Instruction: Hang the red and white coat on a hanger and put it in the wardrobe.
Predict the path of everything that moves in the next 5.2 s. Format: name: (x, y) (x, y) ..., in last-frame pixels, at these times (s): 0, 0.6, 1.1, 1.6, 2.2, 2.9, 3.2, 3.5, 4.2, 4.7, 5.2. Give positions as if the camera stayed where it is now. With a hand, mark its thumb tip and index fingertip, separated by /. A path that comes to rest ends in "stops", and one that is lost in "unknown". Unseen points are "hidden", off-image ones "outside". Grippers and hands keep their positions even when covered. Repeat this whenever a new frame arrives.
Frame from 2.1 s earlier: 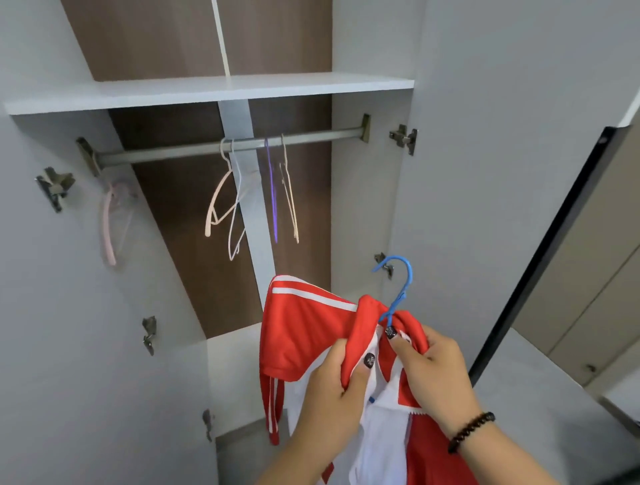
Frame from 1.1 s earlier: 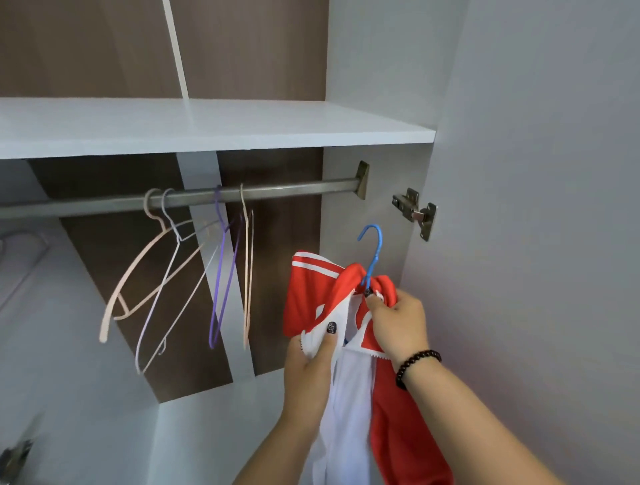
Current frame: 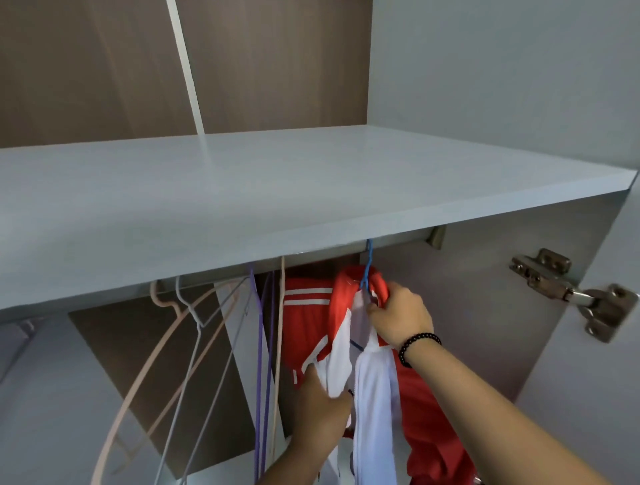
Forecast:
red and white coat: (365, 375) (376, 392) (382, 399) (389, 432) outside hidden hidden hidden hidden hidden hidden
left hand: (351, 388)/(321, 356) (348, 415)/(346, 418) (368, 448)/(335, 428) outside outside unknown
right hand: (371, 301)/(377, 305) (431, 405)/(442, 345) (424, 455)/(431, 445) outside outside unknown

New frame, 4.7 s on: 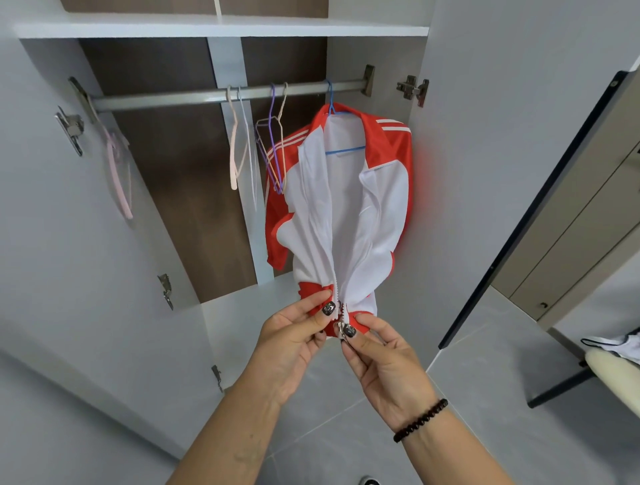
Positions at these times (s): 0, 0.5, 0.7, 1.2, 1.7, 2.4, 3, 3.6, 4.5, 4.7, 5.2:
red and white coat: (340, 215) (344, 217) (345, 218) (347, 215) (342, 214) (321, 215) (322, 212) (337, 183) (357, 182) (354, 181) (351, 173)
left hand: (333, 315)/(334, 294) (339, 319)/(336, 298) (343, 319)/(341, 296) (347, 320)/(344, 299) (343, 320)/(341, 304) (310, 331)/(314, 314) (303, 338)/(304, 322) (322, 279)/(307, 265) (333, 259)/(337, 257) (346, 241)/(343, 237) (347, 220)/(350, 216)
right hand: (346, 338)/(348, 318) (351, 341)/(358, 322) (351, 344)/(360, 326) (355, 338)/(368, 323) (349, 331)/(361, 318) (325, 337)/(322, 331) (334, 278)/(339, 272) (347, 239)/(346, 232) (368, 205)/(370, 199) (358, 203)/(360, 196) (364, 198)/(365, 191)

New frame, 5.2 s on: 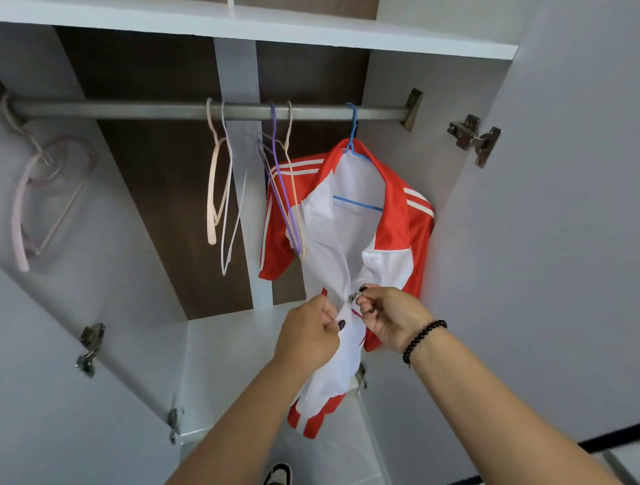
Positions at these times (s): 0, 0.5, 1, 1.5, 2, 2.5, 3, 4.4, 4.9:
red and white coat: (348, 255) (338, 242) (343, 232) (343, 233) (345, 234) (346, 225) (347, 225) (347, 231) (335, 249)
left hand: (331, 323)/(335, 321) (313, 296)/(306, 296) (315, 277)/(306, 280) (313, 275)/(303, 279) (340, 198)/(344, 185) (354, 163)/(349, 154) (361, 158)/(360, 157) (358, 196)/(366, 196) (392, 287)/(402, 289)
right hand: (361, 297)/(361, 293) (336, 254)/(336, 245) (348, 233)/(347, 224) (347, 214)/(345, 207) (357, 225)/(354, 222) (384, 193)/(396, 208) (396, 190)/(400, 200) (386, 203)/(384, 202) (419, 307)/(426, 295)

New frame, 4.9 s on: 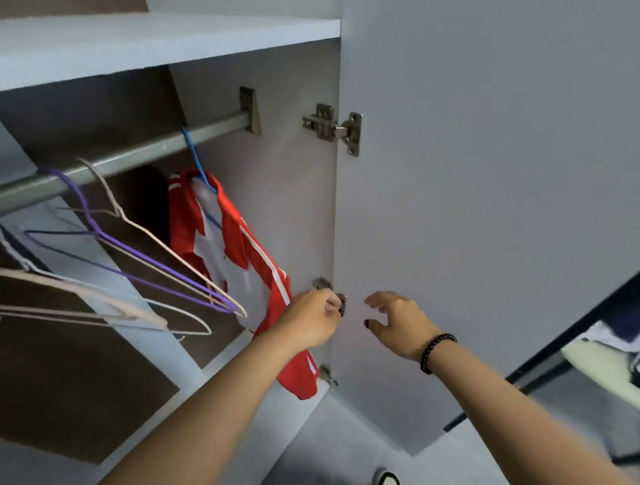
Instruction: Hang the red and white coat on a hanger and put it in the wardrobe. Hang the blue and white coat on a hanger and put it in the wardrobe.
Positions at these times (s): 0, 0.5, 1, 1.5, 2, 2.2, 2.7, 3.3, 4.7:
navy blue and white coat: (615, 330) (615, 330) (615, 330) (615, 330) (615, 330) (615, 330) (615, 330) outside outside
left hand: (332, 312)/(340, 307) (473, 369)/(477, 366) outside outside outside outside outside outside outside
right hand: (367, 317)/(365, 299) (519, 378)/(506, 353) outside outside outside outside outside outside outside

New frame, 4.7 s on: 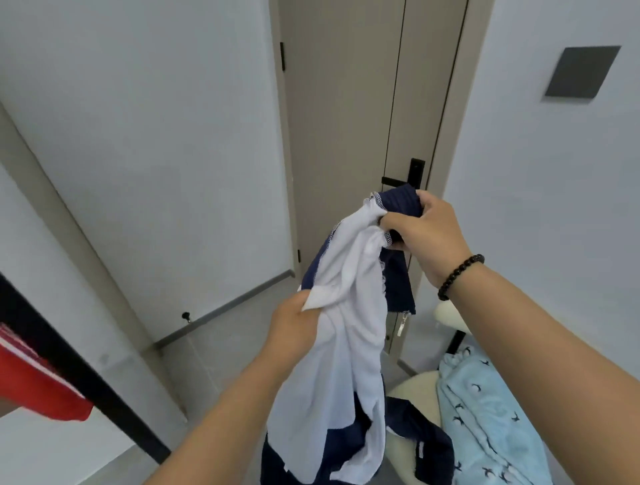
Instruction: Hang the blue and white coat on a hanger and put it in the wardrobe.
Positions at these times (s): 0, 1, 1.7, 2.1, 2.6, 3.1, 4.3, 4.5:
navy blue and white coat: (340, 345) outside outside outside outside outside outside outside
left hand: (317, 305)/(334, 306) (174, 458)/(167, 425) outside outside outside outside outside outside
right hand: (383, 225)/(385, 212) (198, 429)/(174, 423) outside outside outside outside outside outside

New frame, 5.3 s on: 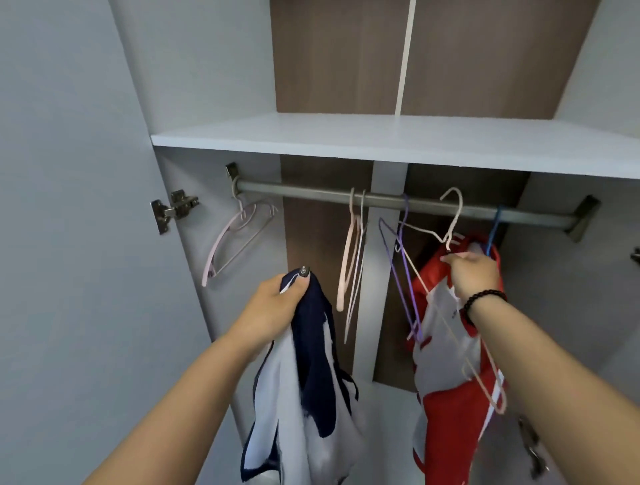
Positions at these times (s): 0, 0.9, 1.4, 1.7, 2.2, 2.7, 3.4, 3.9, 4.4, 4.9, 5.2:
navy blue and white coat: (300, 380) outside outside outside outside hidden outside outside hidden outside outside
cream hanger: (448, 295) outside outside outside outside hidden hidden hidden outside outside hidden
left hand: (307, 273)/(304, 301) (232, 450)/(225, 459) outside outside outside unknown
right hand: (444, 257)/(441, 259) outside outside outside outside unknown

